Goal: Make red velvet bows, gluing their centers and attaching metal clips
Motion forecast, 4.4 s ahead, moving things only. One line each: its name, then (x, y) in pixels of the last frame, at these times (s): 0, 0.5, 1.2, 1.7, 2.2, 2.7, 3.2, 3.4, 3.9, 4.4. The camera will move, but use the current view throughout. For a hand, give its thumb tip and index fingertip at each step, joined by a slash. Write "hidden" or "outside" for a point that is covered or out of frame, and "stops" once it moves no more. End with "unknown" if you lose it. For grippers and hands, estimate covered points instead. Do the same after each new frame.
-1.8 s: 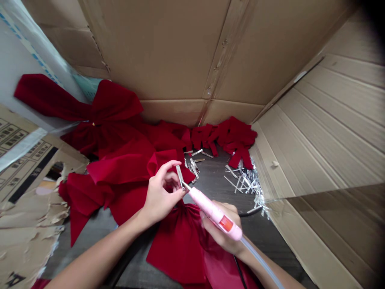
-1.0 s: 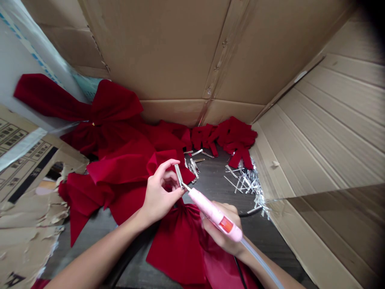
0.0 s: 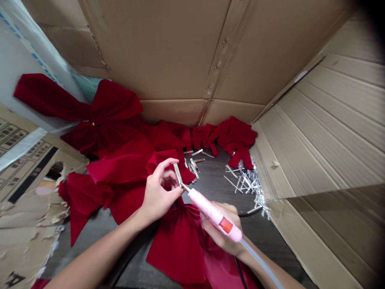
pink hot glue gun: (215, 215) (215, 215) (215, 216) (216, 215) (216, 215) (214, 207) (230, 176) (221, 180) (222, 195) (232, 194)
metal hair clip: (178, 175) (177, 175) (179, 176) (180, 177) (179, 177) (179, 178) (181, 180) (181, 179) (187, 183) (210, 215)
left hand: (184, 187)/(179, 162) (184, 186)/(178, 162) (184, 187)/(180, 163) (188, 189)/(181, 165) (186, 189)/(181, 165) (187, 190)/(181, 164) (192, 196)/(180, 164) (192, 195)/(180, 162) (193, 197)/(186, 163) (217, 242)/(215, 194)
right hand: (204, 215)/(210, 228) (205, 215)/(209, 227) (205, 214)/(210, 228) (205, 214)/(209, 227) (205, 215)/(208, 227) (207, 207)/(213, 219) (219, 181)/(227, 183) (225, 189)/(226, 185) (231, 201)/(226, 193) (213, 222)/(205, 221)

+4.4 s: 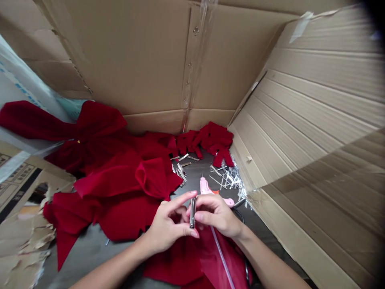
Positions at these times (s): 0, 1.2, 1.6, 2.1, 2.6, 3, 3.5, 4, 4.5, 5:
metal hair clip: (192, 213) (191, 198) (194, 197) (188, 202) (186, 205) stops
red velvet bow: (170, 209) (171, 208) (177, 207) stops
left hand: (201, 236)/(197, 194) (172, 207)/(169, 209) (179, 201)/(172, 207) (181, 205)/(175, 203) (183, 208)/(177, 207) (184, 209)/(179, 208) (184, 210)/(178, 209) (185, 211)/(178, 209) (185, 212)/(179, 209) (181, 204)/(180, 208)
right hand: (194, 217)/(188, 218) (189, 202)/(193, 205) (193, 201)/(196, 203) (189, 204)/(191, 206) (188, 209)/(191, 211) (189, 211)/(190, 212) (188, 211)/(190, 213) (187, 212)/(189, 214) (186, 212)/(188, 215) (190, 217)/(183, 193)

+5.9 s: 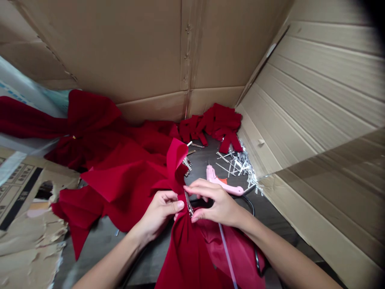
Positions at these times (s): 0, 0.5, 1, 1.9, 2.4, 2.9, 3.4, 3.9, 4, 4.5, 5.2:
metal hair clip: (189, 204) (189, 205) (188, 204) (189, 209) (186, 217) (190, 212) (188, 211) (189, 211) (189, 211) (191, 209) (193, 213)
red velvet bow: (183, 204) (184, 206) (183, 205) (184, 209) (183, 214) (186, 210) (184, 209) (185, 209) (185, 210) (186, 207) (188, 210)
left hand: (187, 204)/(184, 208) (187, 206)/(185, 208) (187, 202)/(190, 196) (186, 206)/(191, 201) (185, 216)/(187, 214) (186, 207)/(191, 206) (184, 204)/(188, 203) (185, 205)/(186, 204) (185, 206)/(187, 205) (186, 205)/(186, 202) (189, 213)/(184, 206)
right hand: (192, 226)/(181, 188) (193, 229)/(180, 191) (191, 224)/(181, 189) (195, 238)/(184, 189) (189, 245)/(181, 198) (191, 239)/(184, 194) (191, 236)/(182, 194) (190, 236)/(182, 198) (190, 234)/(182, 198) (193, 207)/(192, 185) (187, 211)/(195, 210)

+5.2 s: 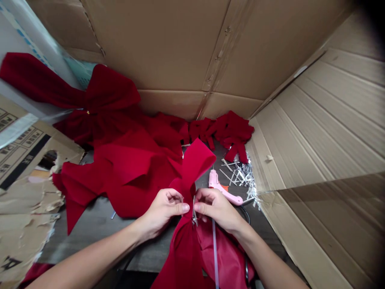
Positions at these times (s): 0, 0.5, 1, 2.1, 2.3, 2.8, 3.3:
left hand: (192, 209)/(185, 201) (193, 208)/(187, 201) (193, 209)/(184, 203) (192, 206)/(187, 204) (192, 202)/(186, 203) stops
right hand: (189, 207)/(196, 208) (194, 210)/(196, 205) (192, 214)/(195, 207) (192, 202)/(196, 203) (191, 199)/(195, 201) (188, 206)/(194, 201) (190, 208)/(192, 204)

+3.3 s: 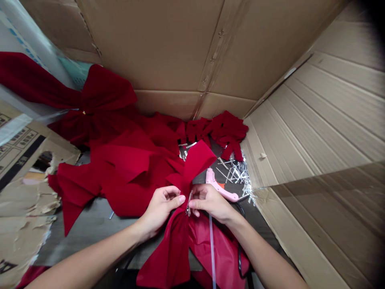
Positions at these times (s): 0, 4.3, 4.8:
black power cord: (241, 209) (183, 203) (182, 209)

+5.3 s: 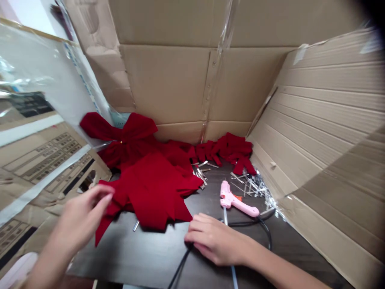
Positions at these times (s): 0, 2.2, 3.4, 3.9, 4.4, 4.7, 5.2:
red velvet bow with gold tie: (122, 142) (189, 169) hidden (201, 186) (201, 183) (202, 194) (209, 207)
black power cord: (192, 243) (246, 214) stops
left hand: (114, 197)/(117, 197) (186, 163)/(191, 171) unknown
right hand: (198, 244)/(189, 245) (217, 204)/(213, 202) (210, 237)/(204, 239) (203, 218)/(204, 212) (214, 201)/(204, 203) (202, 233)/(189, 210) (207, 199)/(213, 188)

